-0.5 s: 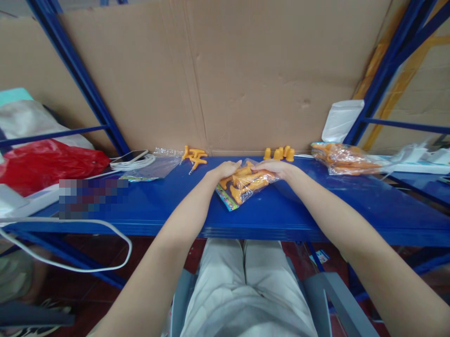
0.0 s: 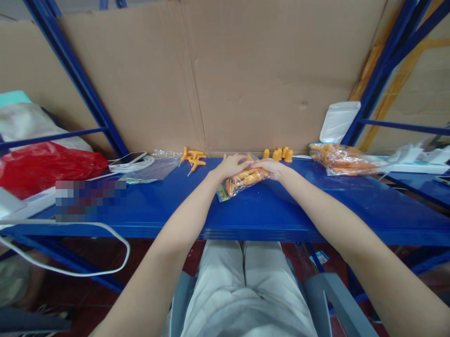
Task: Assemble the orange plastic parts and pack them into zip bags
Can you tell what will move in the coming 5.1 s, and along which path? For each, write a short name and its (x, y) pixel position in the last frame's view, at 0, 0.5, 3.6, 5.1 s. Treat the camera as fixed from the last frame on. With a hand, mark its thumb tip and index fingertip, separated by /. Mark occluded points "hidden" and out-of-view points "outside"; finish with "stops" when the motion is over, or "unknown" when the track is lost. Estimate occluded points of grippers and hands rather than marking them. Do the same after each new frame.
clear zip bag of orange parts: (243, 181) (249, 171) (330, 146) (332, 145)
orange T-handle corkscrew: (195, 165) (195, 165) (194, 163) (246, 174)
left hand: (249, 162)/(248, 159) (259, 175)/(259, 164) (213, 170)/(211, 164) (246, 175)/(246, 175)
right hand: (247, 166)/(246, 163) (249, 163)/(248, 161) (338, 148)/(344, 143) (267, 165)/(270, 161)

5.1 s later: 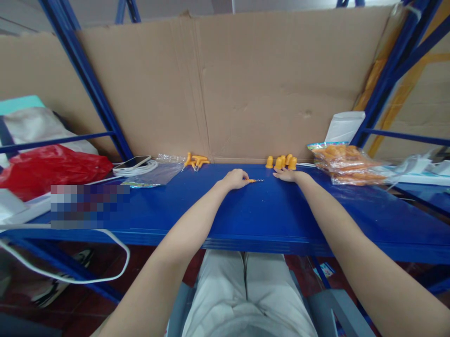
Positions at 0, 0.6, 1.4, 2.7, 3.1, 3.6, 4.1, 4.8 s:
orange T-handle corkscrew: (250, 181) (248, 181) (246, 181) (242, 172) stops
orange bell-shaped plastic sleeve: (278, 164) (278, 166) (275, 165) (267, 172) (261, 171) stops
left hand: (249, 181)/(249, 182) (248, 180)/(245, 176) (244, 188)/(241, 185) (237, 175)/(238, 170) stops
right hand: (271, 172)/(273, 167) (272, 172)/(272, 168) (270, 176)/(266, 172) (266, 175)/(263, 172) (264, 175)/(257, 170) (263, 174)/(261, 166) (259, 161)/(265, 176) (261, 163)/(263, 177)

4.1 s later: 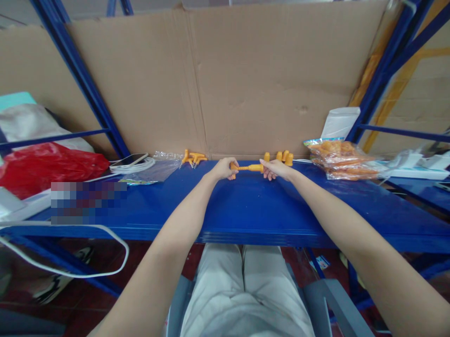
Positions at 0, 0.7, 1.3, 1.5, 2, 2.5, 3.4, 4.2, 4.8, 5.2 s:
right hand: (256, 158)/(262, 172) (258, 159)/(260, 173) (258, 168)/(257, 170) (258, 161)/(258, 173) (257, 161)/(257, 169) (257, 167)/(258, 169) (257, 166)/(258, 169) (256, 166)/(256, 168) (257, 165)/(255, 164) (257, 161)/(260, 170)

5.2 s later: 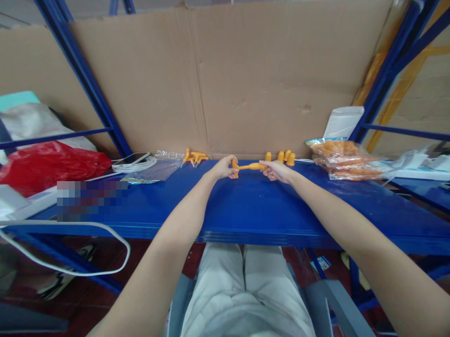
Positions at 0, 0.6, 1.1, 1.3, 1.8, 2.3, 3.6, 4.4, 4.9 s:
orange T-handle corkscrew: (240, 168) (240, 169) (241, 168) (240, 167) (241, 168) (242, 168) (265, 165) (289, 166) (289, 166)
orange bell-shaped plastic sleeve: (257, 166) (257, 168) (257, 167) (257, 167) (257, 168) (258, 168) hidden (294, 175) (294, 175)
right hand: (258, 161)/(261, 169) (259, 158)/(259, 172) (261, 155)/(259, 173) (258, 161)/(259, 169) (259, 162)/(260, 169) (258, 166)/(257, 163) (263, 174)/(261, 172) (291, 163)/(294, 160) (293, 162)/(289, 158)

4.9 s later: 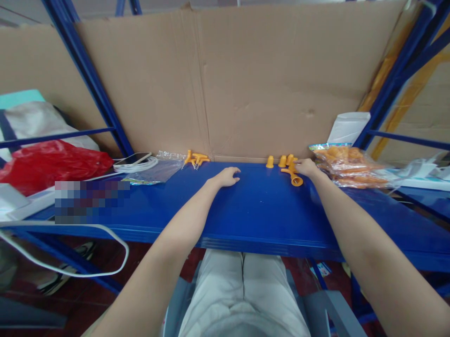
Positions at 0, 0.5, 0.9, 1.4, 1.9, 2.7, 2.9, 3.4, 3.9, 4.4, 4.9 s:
orange T-handle corkscrew: (196, 161) (196, 161) (199, 160) hidden hidden hidden (239, 177) (230, 176) (236, 174) (240, 173) (241, 174)
orange bell-shaped plastic sleeve: (294, 163) (291, 161) (296, 153) (289, 159) (286, 164) (283, 165) (277, 162) (261, 172) (265, 172) (264, 180) (270, 172)
left hand: (237, 179)/(241, 172) (225, 166)/(225, 161) (200, 163)/(197, 160) unknown
right hand: (296, 166)/(292, 163) (292, 164)/(288, 161) (293, 154)/(291, 150) (287, 164)/(288, 154) (283, 169)/(283, 160) (279, 167)/(275, 158) (274, 165)/(268, 155) (261, 173)/(257, 168) (265, 175)/(264, 168) (265, 182)/(264, 175) (270, 175)/(268, 169)

